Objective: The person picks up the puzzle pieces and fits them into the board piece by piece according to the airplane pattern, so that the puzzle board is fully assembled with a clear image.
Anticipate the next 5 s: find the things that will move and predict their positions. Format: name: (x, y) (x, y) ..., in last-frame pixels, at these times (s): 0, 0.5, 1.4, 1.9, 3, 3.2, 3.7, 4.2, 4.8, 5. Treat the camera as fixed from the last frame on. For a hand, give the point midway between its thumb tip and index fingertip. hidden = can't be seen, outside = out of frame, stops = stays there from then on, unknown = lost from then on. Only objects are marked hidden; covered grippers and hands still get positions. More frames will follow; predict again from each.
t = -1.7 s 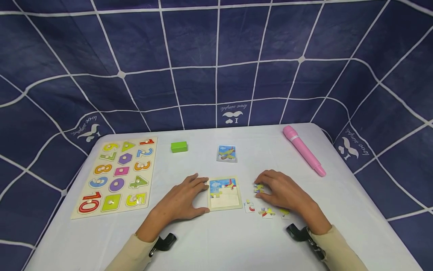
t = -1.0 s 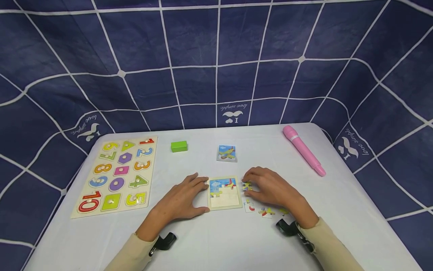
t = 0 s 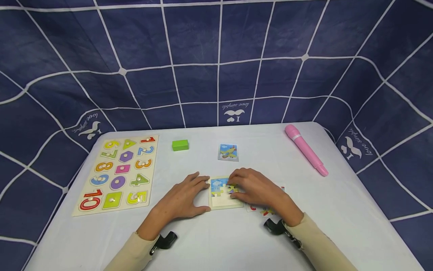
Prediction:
right hand: (227, 193) (222, 195) (219, 197) (220, 198) (236, 187) (240, 186) (249, 186) (255, 187) (269, 190) (273, 192)

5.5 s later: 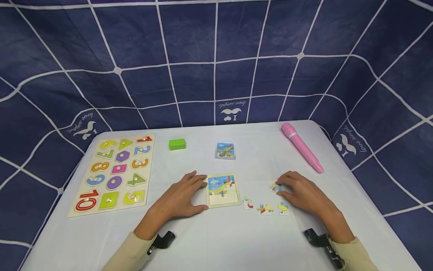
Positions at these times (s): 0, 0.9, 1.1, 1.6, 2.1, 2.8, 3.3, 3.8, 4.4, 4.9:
blue and red airplane tail puzzle piece: (276, 187) (272, 186) (268, 185) (259, 184) (245, 183) (234, 185) (231, 188) stops
right hand: (277, 191) (273, 190) (270, 189) (260, 188) (246, 188) (234, 190) (229, 192) stops

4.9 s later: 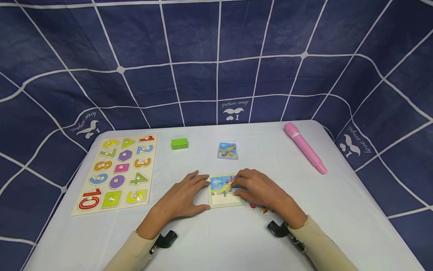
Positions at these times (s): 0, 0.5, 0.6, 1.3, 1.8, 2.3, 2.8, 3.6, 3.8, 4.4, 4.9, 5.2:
white puzzle piece with red airplane nose: (251, 205) (251, 205) (251, 205) (251, 205) (249, 203) (249, 203) (247, 200) (238, 196) (235, 196) (229, 197) (224, 196) (221, 197)
right hand: (231, 193) (238, 193) (240, 193) (246, 201) (247, 208) (247, 207) (245, 203) (235, 198) (231, 198) (225, 200) (220, 199) (217, 200)

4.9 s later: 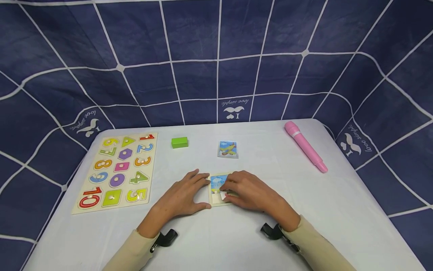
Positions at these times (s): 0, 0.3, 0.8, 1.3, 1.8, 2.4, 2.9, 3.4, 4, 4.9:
white puzzle piece with red airplane nose: (224, 195) (222, 196) (218, 198) stops
right hand: (220, 198) (217, 198) (214, 201) (213, 201) (212, 202) (213, 202) (223, 194) (238, 190) (252, 193) (265, 212)

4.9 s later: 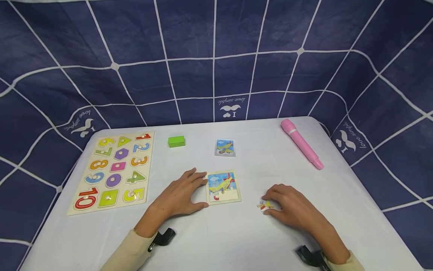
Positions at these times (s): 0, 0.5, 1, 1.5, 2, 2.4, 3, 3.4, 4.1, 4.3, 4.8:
yellow and red airplane wheel puzzle piece: (265, 205) (265, 207) (266, 208) (265, 206) (257, 199) (250, 196) (241, 191) (235, 191) (229, 195) (227, 195) (224, 195)
right hand: (263, 209) (262, 213) (263, 214) (262, 211) (254, 204) (247, 201) (238, 196) (232, 196) (224, 199) (222, 200) (220, 201)

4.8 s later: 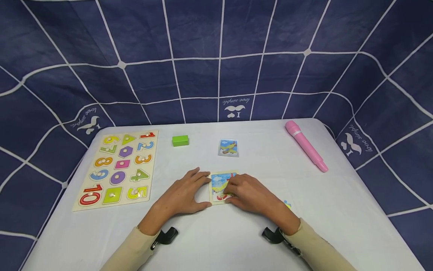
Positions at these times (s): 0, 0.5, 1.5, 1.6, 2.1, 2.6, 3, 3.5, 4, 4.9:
right hand: (223, 201) (223, 201) (225, 201) (227, 201) (239, 197) (248, 195) (256, 194) (265, 194) (274, 196) (283, 210)

